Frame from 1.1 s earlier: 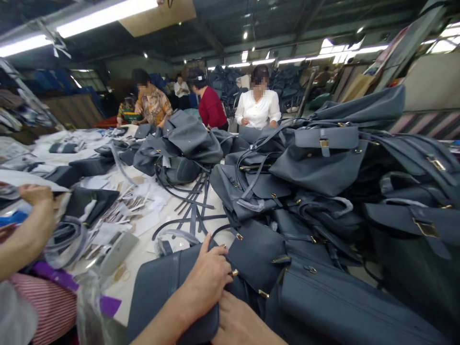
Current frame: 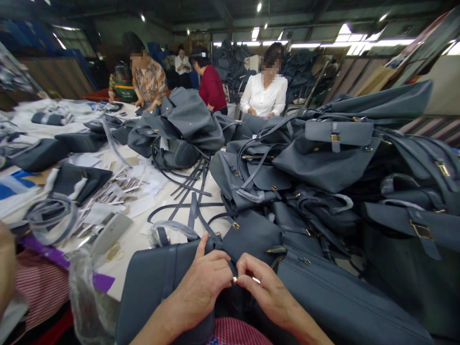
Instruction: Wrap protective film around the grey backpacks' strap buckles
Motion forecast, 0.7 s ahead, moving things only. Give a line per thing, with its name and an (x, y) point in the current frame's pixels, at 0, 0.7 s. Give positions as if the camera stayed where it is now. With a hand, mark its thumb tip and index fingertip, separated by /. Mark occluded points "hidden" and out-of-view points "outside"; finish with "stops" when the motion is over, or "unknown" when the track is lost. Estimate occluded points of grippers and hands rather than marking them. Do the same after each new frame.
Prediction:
left hand: (226, 275)/(231, 290) (225, 266)/(231, 281)
right hand: (240, 276)/(245, 287) (247, 299)/(248, 312)

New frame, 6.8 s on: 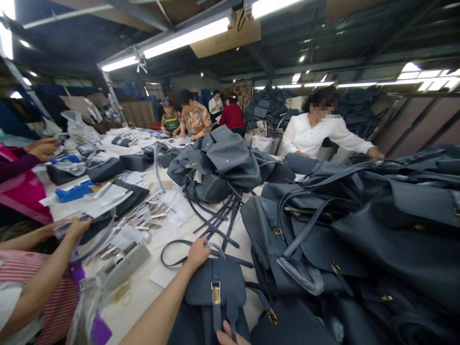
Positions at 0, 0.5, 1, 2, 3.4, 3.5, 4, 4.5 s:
grey backpack: (214, 302) outside outside outside outside outside outside outside
left hand: (214, 245)/(210, 248) outside/(205, 334) outside outside outside outside outside outside

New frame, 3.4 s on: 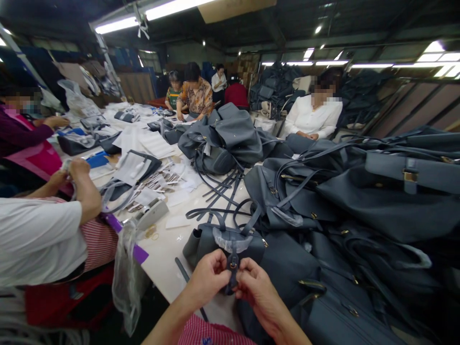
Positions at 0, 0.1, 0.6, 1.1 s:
left hand: (230, 275)/(225, 272) (230, 275)/(227, 277) (237, 277)/(229, 274) (234, 290)/(232, 281)
right hand: (232, 271)/(241, 269) (234, 270)/(242, 270) (234, 281)/(237, 272) (235, 274)/(246, 272)

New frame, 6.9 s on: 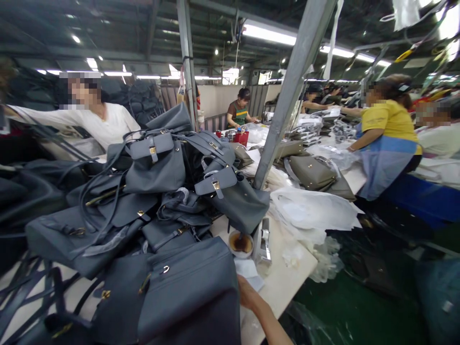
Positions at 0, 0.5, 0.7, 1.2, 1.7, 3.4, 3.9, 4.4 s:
translucent white film sheet: (248, 274) (253, 287) (248, 297) outside outside outside outside outside
right hand: (225, 280)/(220, 279) (259, 273)/(260, 280) (247, 283)/(256, 288) outside outside unknown

